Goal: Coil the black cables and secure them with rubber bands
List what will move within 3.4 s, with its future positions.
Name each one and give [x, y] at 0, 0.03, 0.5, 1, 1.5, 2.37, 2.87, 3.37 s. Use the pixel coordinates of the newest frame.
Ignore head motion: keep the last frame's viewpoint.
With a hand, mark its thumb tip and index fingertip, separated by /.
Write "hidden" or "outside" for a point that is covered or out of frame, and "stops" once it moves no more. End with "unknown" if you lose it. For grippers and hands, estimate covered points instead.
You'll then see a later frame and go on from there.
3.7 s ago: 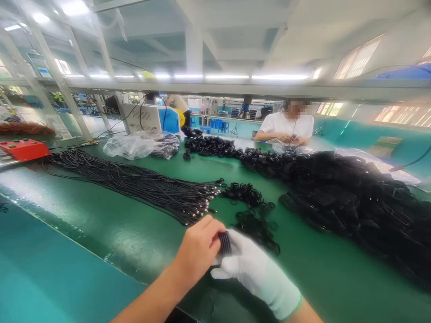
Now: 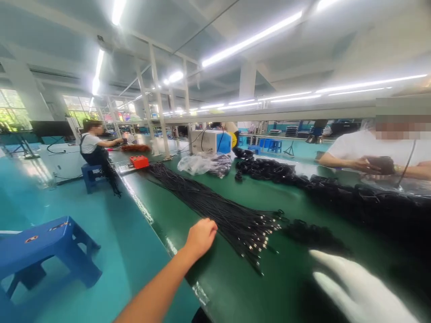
black cable: hidden hidden hidden hidden hidden hidden [217, 182] [287, 294]
left hand: [214, 233]/[217, 234] [210, 229]/[214, 230] [211, 227]/[213, 221] [214, 238]/[217, 232] [212, 242]/[215, 243] unknown

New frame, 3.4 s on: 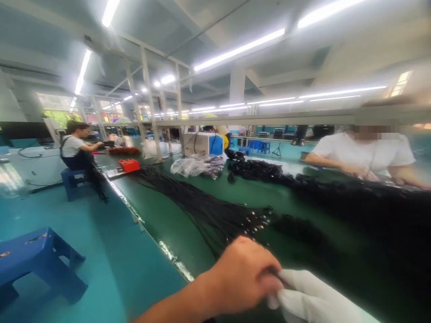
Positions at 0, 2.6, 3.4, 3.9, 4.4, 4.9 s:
black cable: [273, 273] [319, 292] [314, 292] [292, 320] [304, 287] [290, 308]
left hand: [271, 266]/[277, 269] [269, 280]/[268, 292] [264, 265]/[264, 275] [283, 297]/[278, 293] [260, 283]/[262, 295] [279, 296]/[270, 291]
right hand: [273, 290]/[273, 305] [334, 274]/[304, 258] [326, 273]/[295, 255] [294, 309]/[269, 301] [311, 263]/[290, 246] [285, 289]/[273, 286]

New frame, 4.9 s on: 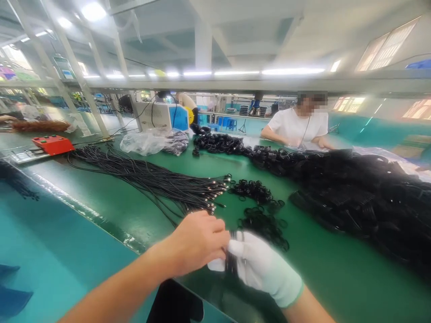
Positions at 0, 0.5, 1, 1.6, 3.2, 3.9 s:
black cable: [232, 257] [233, 274] [233, 265] [228, 252] [232, 264] [238, 249]
left hand: [226, 250]/[218, 248] [224, 245]/[218, 250] [225, 238]/[222, 242] [225, 250]/[222, 244] [226, 243]/[245, 247] [232, 233]/[233, 235]
right hand: [228, 244]/[220, 244] [227, 261]/[211, 267] [230, 254]/[215, 260] [223, 271]/[211, 288] [235, 293]/[221, 233] [231, 249]/[222, 246]

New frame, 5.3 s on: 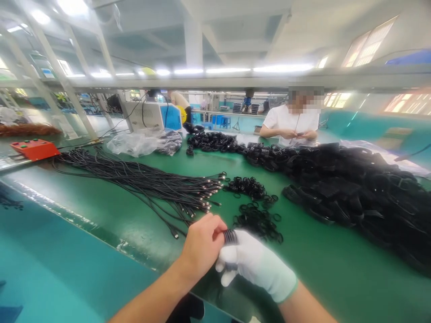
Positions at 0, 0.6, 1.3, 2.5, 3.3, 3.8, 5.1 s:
black cable: [230, 246] [268, 219] [251, 215] [242, 229] [249, 237] [239, 227] [225, 227]
black rubber band: hidden hidden [235, 220] [237, 234] [235, 230] hidden hidden
left hand: [216, 235]/[225, 236] [227, 216]/[232, 218] [238, 220]/[233, 225] [238, 252]/[246, 223] [233, 223]/[234, 223] [232, 216]/[243, 212] [217, 223]/[228, 217]
right hand: [219, 258]/[216, 256] [263, 211]/[257, 207] [237, 216]/[241, 210] [234, 248]/[227, 220] [249, 253]/[235, 224] [247, 218]/[227, 226] [226, 245]/[220, 223]

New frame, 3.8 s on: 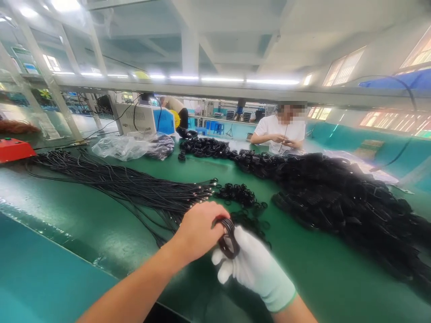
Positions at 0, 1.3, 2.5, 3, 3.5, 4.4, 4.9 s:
black cable: [227, 237] [213, 238] hidden hidden hidden hidden hidden
black cable: hidden hidden hidden [157, 187] [169, 186] [242, 227] [306, 250]
left hand: [220, 226]/[232, 222] [205, 233]/[217, 227] [172, 232]/[176, 233] [171, 185]/[168, 180] [173, 187]/[182, 186] [226, 219]/[232, 221] unknown
right hand: [235, 228]/[215, 236] [213, 257]/[208, 233] unknown

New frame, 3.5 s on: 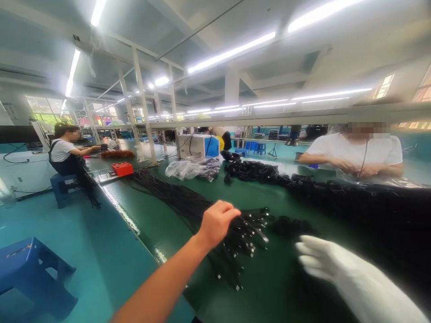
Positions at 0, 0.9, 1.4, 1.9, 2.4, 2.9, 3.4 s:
black cable: [229, 211] [330, 284] outside [369, 318] outside outside [341, 322]
left hand: [233, 212]/[240, 213] [303, 266]/[310, 271] unknown
right hand: [320, 244]/[294, 247] outside outside [354, 270]/[341, 272] outside/[288, 307] [331, 311]/[295, 297] [373, 312]/[312, 271]

